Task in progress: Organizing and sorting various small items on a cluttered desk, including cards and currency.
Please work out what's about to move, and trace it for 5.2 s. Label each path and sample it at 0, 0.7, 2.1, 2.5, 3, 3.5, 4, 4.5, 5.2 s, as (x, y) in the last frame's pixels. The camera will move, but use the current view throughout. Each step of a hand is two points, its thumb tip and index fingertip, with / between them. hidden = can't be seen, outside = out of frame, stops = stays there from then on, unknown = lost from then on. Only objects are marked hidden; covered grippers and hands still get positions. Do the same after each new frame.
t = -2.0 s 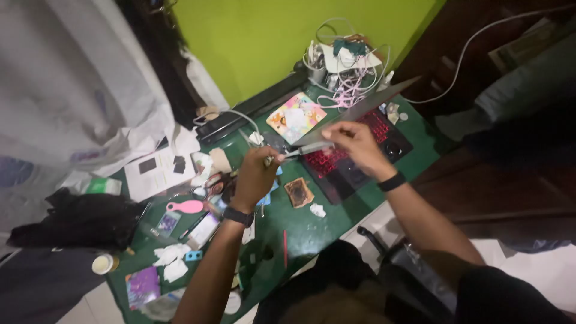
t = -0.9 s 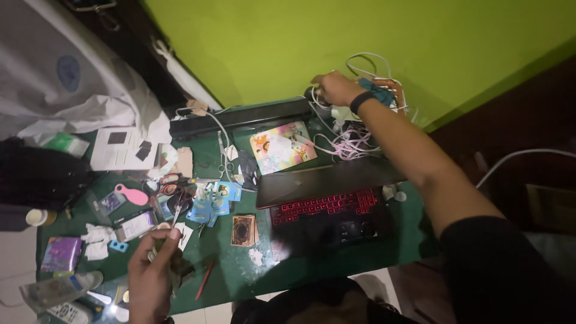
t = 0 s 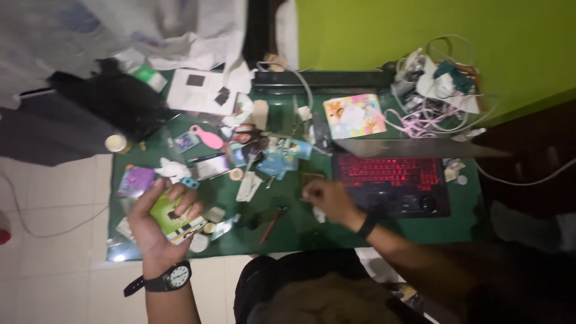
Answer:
stack of animal picture cards: (176, 219) (98, 232) (170, 185) (198, 199) (248, 210) (285, 206) (326, 209) (315, 217) (315, 217)
left hand: (158, 183)/(166, 186) (68, 201)/(83, 194) (159, 189)/(149, 155) (195, 214)/(189, 174) (255, 213)/(252, 208) (297, 205)/(290, 204) (338, 213)/(318, 198) (307, 199)/(307, 197) (287, 202)/(289, 196)
right hand: (308, 195)/(306, 192) (268, 167)/(279, 144) (176, 174)/(173, 174) (194, 195)/(188, 189) (255, 229)/(250, 223) (324, 225)/(321, 224) (359, 211)/(362, 199) (311, 195)/(308, 189) (267, 164)/(283, 141)

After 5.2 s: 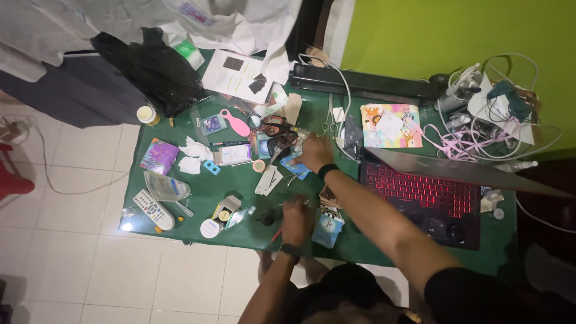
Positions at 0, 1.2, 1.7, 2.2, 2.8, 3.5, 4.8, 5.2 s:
bunch of blue cards: (297, 160) (295, 159) (323, 145) (329, 153) (326, 168) (339, 194) (343, 222) (333, 230)
left hand: (305, 208)/(308, 202) (320, 220)/(311, 208) (310, 204)/(303, 195) (301, 176)/(294, 170) (336, 191)/(334, 185) (365, 228)/(362, 208) (367, 252)/(376, 227) (363, 268)/(370, 234)
right hand: (290, 164)/(311, 143) (287, 172)/(303, 144) (325, 144)/(331, 131) (351, 159)/(349, 147) (354, 177)/(349, 167) (371, 195)/(367, 182) (383, 226)/(361, 205) (353, 254)/(339, 234)

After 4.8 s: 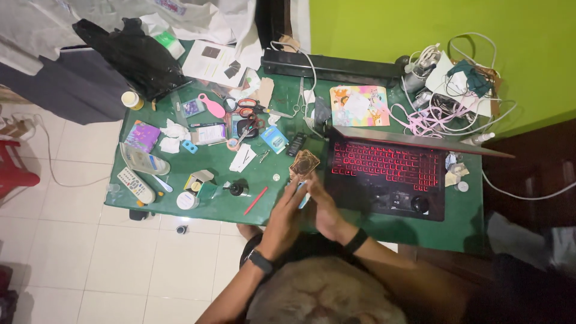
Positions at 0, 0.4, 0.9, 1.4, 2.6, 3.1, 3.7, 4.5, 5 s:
bunch of blue cards: (303, 193) (296, 202) (293, 227) (300, 224) (306, 214) (297, 233) (294, 202) (303, 199) (297, 201)
left hand: (301, 207)/(307, 183) (304, 225)/(305, 191) (310, 265)/(279, 193) (315, 243)/(303, 201) (307, 237)/(307, 193) (299, 267)/(295, 225) (274, 273)/(260, 235) (289, 213)/(289, 213) (285, 209)/(283, 208)
right hand: (313, 181)/(300, 166) (290, 210)/(284, 196) (283, 213)/(275, 226) (287, 203)/(282, 216) (313, 207)/(302, 208) (288, 253)/(289, 230) (279, 216)/(298, 192) (293, 209)/(300, 213) (294, 218)/(306, 205)

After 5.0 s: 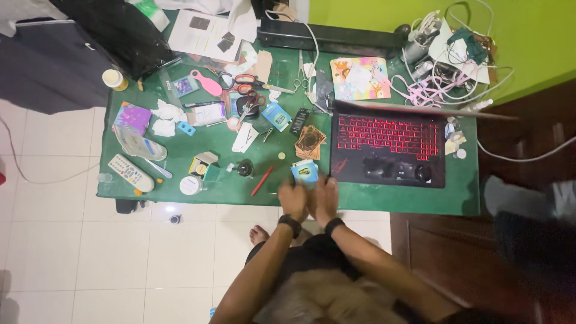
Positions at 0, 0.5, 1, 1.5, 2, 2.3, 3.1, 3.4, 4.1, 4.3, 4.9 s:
black-handled scissors: (248, 107) (248, 107) (236, 77) (264, 62) (272, 63) (277, 63) stops
orange-handled scissors: (255, 84) (255, 84) (255, 84) (255, 84) (256, 72) (256, 61) stops
small open green box: (206, 167) (206, 167) (206, 167) (206, 167) (206, 167) (198, 167) (173, 133) (166, 129) (187, 132) stops
small round jar: (234, 124) (234, 124) (234, 124) (234, 124) (234, 124) (234, 124) (222, 120) (256, 110) (254, 128) (261, 120) (254, 114)
left hand: (299, 179)/(296, 178) (295, 215)/(297, 208) (199, 194)/(201, 180) (197, 110)/(193, 99) (172, 121)/(169, 107) (189, 181)/(171, 138) (168, 137)/(159, 116) (172, 137)/(149, 117) (221, 129)/(221, 118) (221, 127)/(214, 118) (137, 98)/(114, 80)
right hand: (307, 188)/(318, 174) (289, 140)/(300, 121) (246, 92)/(232, 83) (251, 64)/(259, 51) (253, 72)/(259, 64) (225, 81)/(225, 67) (213, 123)/(212, 114) (249, 102)/(242, 107) (247, 121)/(249, 113) (254, 113)/(257, 108) (165, 97)/(164, 94)

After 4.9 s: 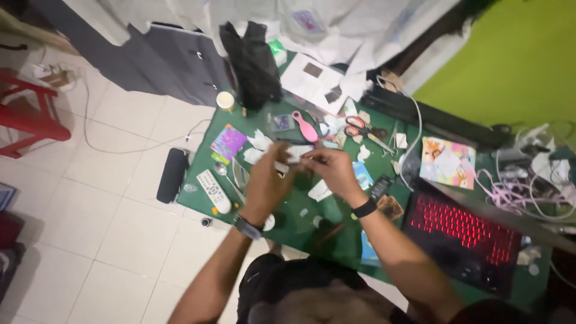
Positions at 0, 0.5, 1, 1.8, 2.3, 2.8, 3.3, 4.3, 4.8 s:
small white wrapper scrap: (298, 154) (332, 94) (267, 33) hidden hidden hidden hidden hidden hidden
black plastic bag: (252, 67) (250, 58) (274, 60) (304, 73) (335, 90) (297, 99) (291, 96) (299, 110) (299, 110)
dark brown wallet: hidden hidden hidden (239, 72) (239, 72) (239, 72) (239, 68) (333, 150) (423, 231)
left hand: (300, 167)/(287, 145) (230, 26)/(222, 22) (249, 30)/(248, 20) (246, 96)/(243, 99) (252, 106)/(252, 107) (287, 79)/(286, 77) (249, 79)/(236, 57) (322, 174)/(309, 152) (468, 248)/(467, 214)
right hand: (307, 162)/(304, 157) (331, 99)/(336, 90) (276, 33)/(273, 25) (300, 85)/(306, 80) (339, 90)/(331, 80) (297, 99)/(293, 98) (301, 101)/(291, 94) (385, 134)/(349, 120) (465, 269)/(511, 199)

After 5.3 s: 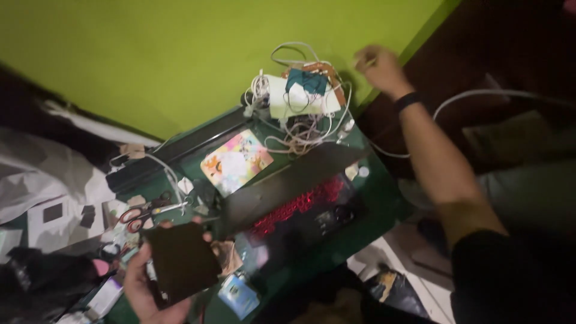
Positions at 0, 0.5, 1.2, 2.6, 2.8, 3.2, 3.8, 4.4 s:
dark brown wallet: (183, 263) (229, 192) (245, 163) (292, 119) (290, 120) (292, 118) (262, 132) (246, 181)
white paper envelope: (301, 97) (301, 97) (313, 85) (316, 108) stops
dark teal face mask: (307, 82) (307, 82) (308, 72) hidden hidden (319, 96) (319, 96) hidden
orange illustrated box: (324, 76) (324, 76) (324, 76) (318, 67) (316, 80) (312, 77) (314, 89) (314, 89)
folded greenish banknote: hidden hidden hidden hidden (319, 43) (306, 58) (332, 26) (270, 140)
left hand: (146, 248)/(172, 224) (221, 161)/(227, 151) (247, 133)/(247, 125) (312, 99)/(289, 62) (313, 98)/(294, 80) (311, 97)/(292, 75) (251, 93)/(269, 108) (228, 164)/(263, 155)
right hand: (358, 63)/(358, 57) (324, 99)/(309, 61) (326, 79)/(321, 77) (332, 86)/(331, 78) (339, 71)/(334, 71) (311, 66)/(310, 56) (339, 25)/(339, 25) (269, 145)/(264, 121)

